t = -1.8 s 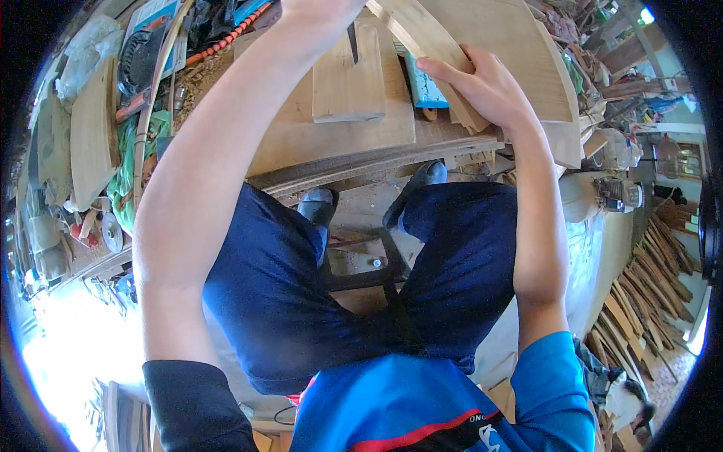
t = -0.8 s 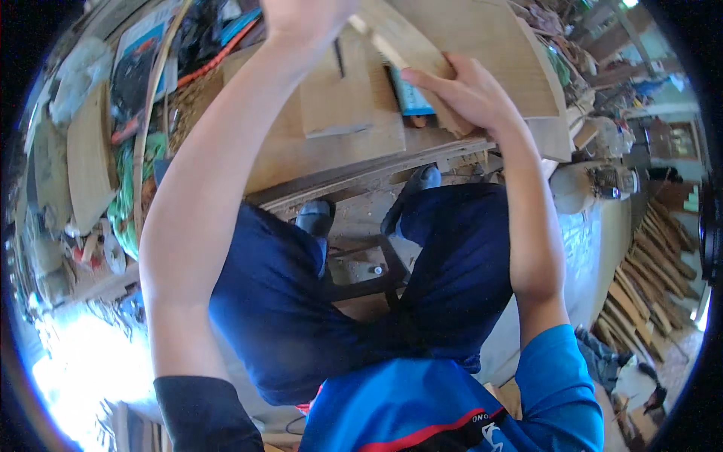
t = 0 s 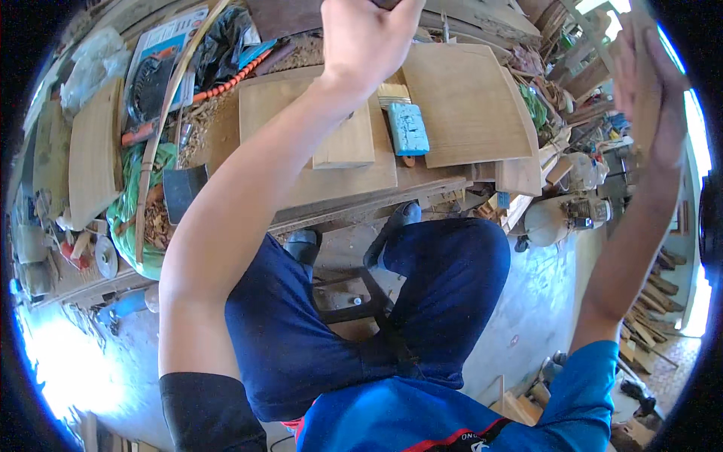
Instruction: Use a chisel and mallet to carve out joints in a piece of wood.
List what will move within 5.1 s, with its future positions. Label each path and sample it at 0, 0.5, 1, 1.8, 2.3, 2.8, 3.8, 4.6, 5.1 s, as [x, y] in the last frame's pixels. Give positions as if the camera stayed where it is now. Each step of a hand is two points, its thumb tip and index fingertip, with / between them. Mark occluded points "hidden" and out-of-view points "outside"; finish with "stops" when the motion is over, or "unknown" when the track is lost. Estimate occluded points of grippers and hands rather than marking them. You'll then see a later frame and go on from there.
chisel with dark wooden handle: [385, 3] outside outside outside [321, 37] [320, 35] [325, 43] stops
wooden plank used as mallet: [633, 62] [649, 55] [650, 52] [528, 55] [472, 68] [443, 87] [435, 86] [431, 81] [428, 78]
left hand: outside outside/[395, 3] outside/[398, 7] outside/[376, 11] outside outside outside stops

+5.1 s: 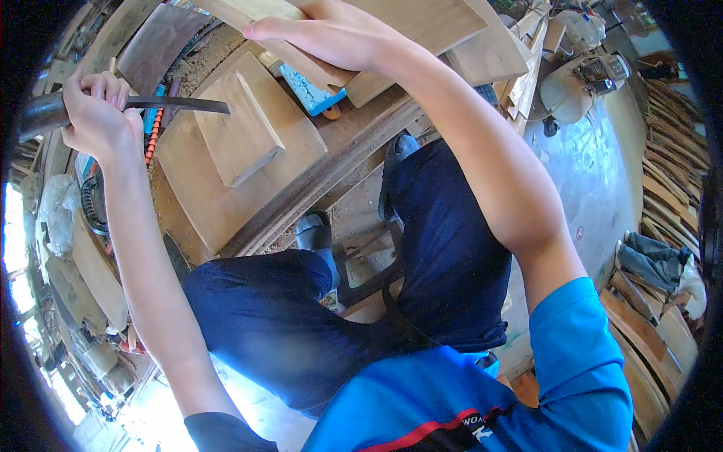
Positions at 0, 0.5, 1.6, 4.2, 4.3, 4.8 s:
chisel with dark wooden handle: [134, 102] [135, 103] [134, 102] [109, 76] [104, 73] [111, 119]
wooden plank used as mallet: [271, 23] [265, 23] [266, 24] [64, 70] hidden [279, 13]
left hand: [80, 66]/[88, 98] [79, 71]/[87, 99] [80, 73]/[87, 102] [116, 43]/[127, 56] [112, 48]/[119, 58] [67, 81]/[73, 103]

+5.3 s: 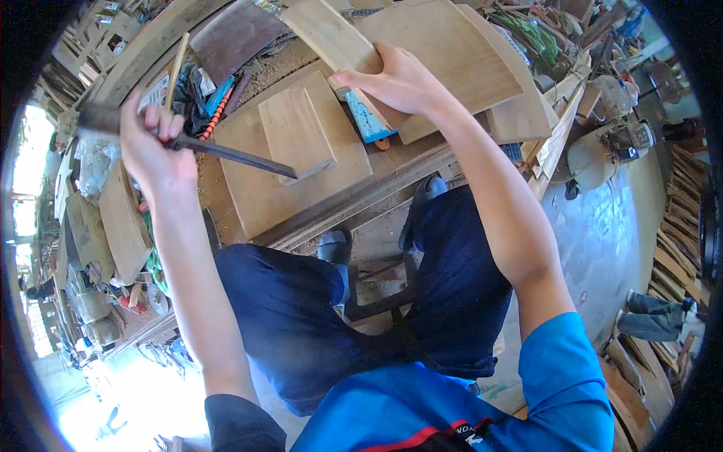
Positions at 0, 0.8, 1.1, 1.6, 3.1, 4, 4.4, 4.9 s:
chisel with dark wooden handle: [184, 141] [128, 428] outside [176, 111] [212, 119] [215, 133] stops
wooden plank used as mallet: [350, 59] [366, 46] [354, 39] [336, 58] [329, 71] [326, 76] [328, 81] [320, 86]
right hand: [338, 77]/[366, 65] [361, 71]/[384, 60] [358, 63]/[384, 54] [333, 81]/[365, 68] [319, 90]/[339, 71] [314, 96]/[337, 82] [320, 106]/[340, 86] [314, 111]/[333, 87]

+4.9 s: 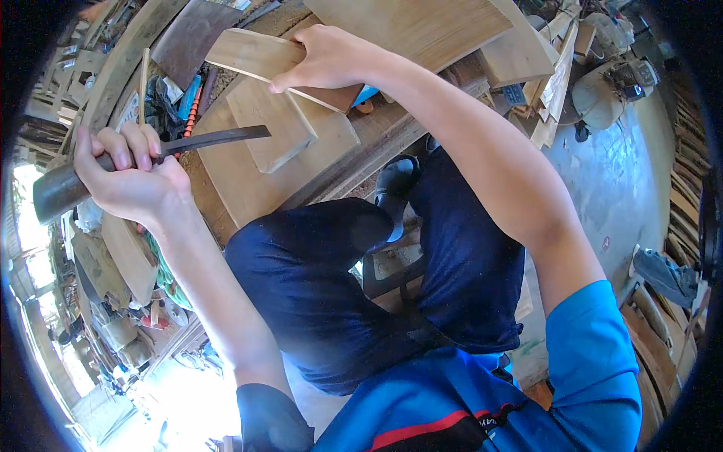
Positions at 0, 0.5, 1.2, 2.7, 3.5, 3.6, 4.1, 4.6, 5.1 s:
chisel with dark wooden handle: [165, 148] [170, 145] [172, 127] [176, 137] stops
left hand: [82, 130]/[107, 164] [92, 123]/[118, 158] [104, 98]/[131, 119] [114, 117]/[125, 144] stops

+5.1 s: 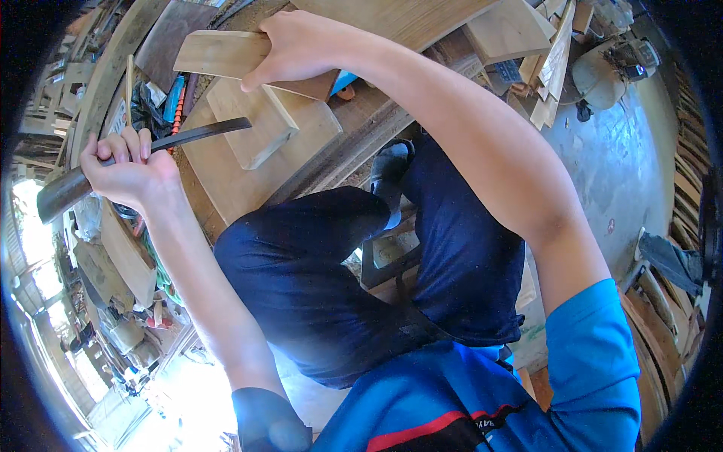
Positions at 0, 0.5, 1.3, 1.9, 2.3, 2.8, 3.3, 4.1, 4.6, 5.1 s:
chisel with dark wooden handle: [155, 145] [154, 146] [155, 145] [154, 147] [157, 140] [159, 138] [139, 133] [126, 78] [128, 88] [204, 165]
left hand: [92, 135]/[106, 160] [91, 138]/[104, 160] [90, 137]/[105, 160] [88, 140]/[102, 159] [93, 128]/[104, 150] [93, 118]/[107, 144] [113, 90]/[126, 128] [118, 57]/[145, 75] [113, 56]/[147, 71] [115, 84]/[141, 97]

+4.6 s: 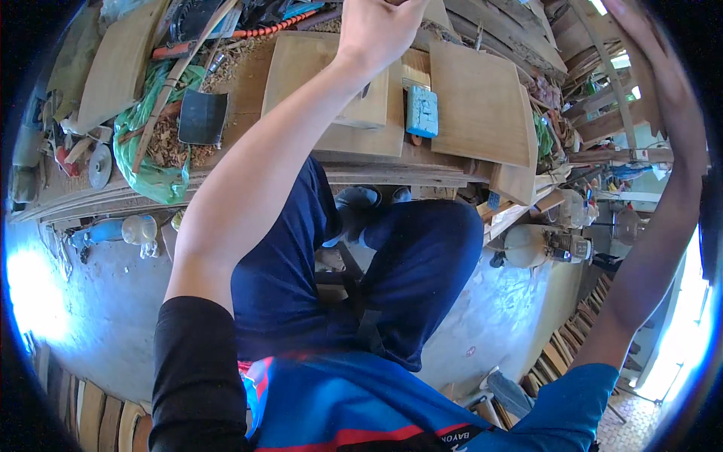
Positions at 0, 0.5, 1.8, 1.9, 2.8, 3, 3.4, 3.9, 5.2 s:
chisel with dark wooden handle: [394, 2] [337, 88] outside [423, 2] outside outside outside outside [415, 14]
wooden plank used as mallet: [638, 51] [586, 19] [591, 37] [587, 29] [598, 32] [596, 33] [595, 32] [595, 31] [551, 20]
left hand: outside/[413, 18] outside/[379, 11] [442, 12]/[409, 27] [455, 19]/[414, 29] outside/[428, 6] [449, 4]/[423, 9] [440, 5]/[415, 16] [442, 10]/[420, 18] [445, 17]/[424, 29]
right hand: [678, 121]/[678, 102] [589, 47]/[592, 15] [598, 64]/[602, 29] [599, 68]/[603, 31] [611, 65]/[612, 28] [611, 67]/[611, 31] [610, 66]/[609, 28] [609, 69]/[608, 32] [578, 74]/[595, 35]

